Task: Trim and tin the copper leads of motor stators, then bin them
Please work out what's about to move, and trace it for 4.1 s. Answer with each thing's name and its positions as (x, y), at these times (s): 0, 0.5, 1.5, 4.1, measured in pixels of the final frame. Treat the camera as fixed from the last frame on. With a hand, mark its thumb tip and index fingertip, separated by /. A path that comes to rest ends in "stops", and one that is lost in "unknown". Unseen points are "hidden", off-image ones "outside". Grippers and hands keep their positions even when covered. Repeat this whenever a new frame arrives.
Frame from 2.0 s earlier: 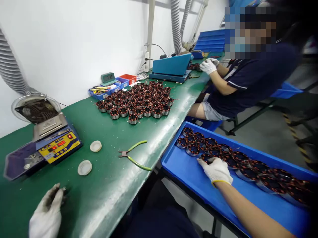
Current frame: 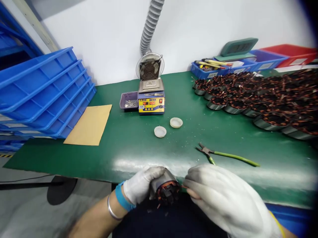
copper-wound motor stator: (166, 187) (158, 183) (154, 190) (174, 171)
left hand: (170, 174)/(174, 183) (172, 197)/(159, 170) (150, 165)/(157, 184) (169, 144)/(175, 149)
right hand: (192, 187)/(186, 191) (176, 173)/(179, 184) (186, 191)/(175, 185) (220, 139)/(210, 144)

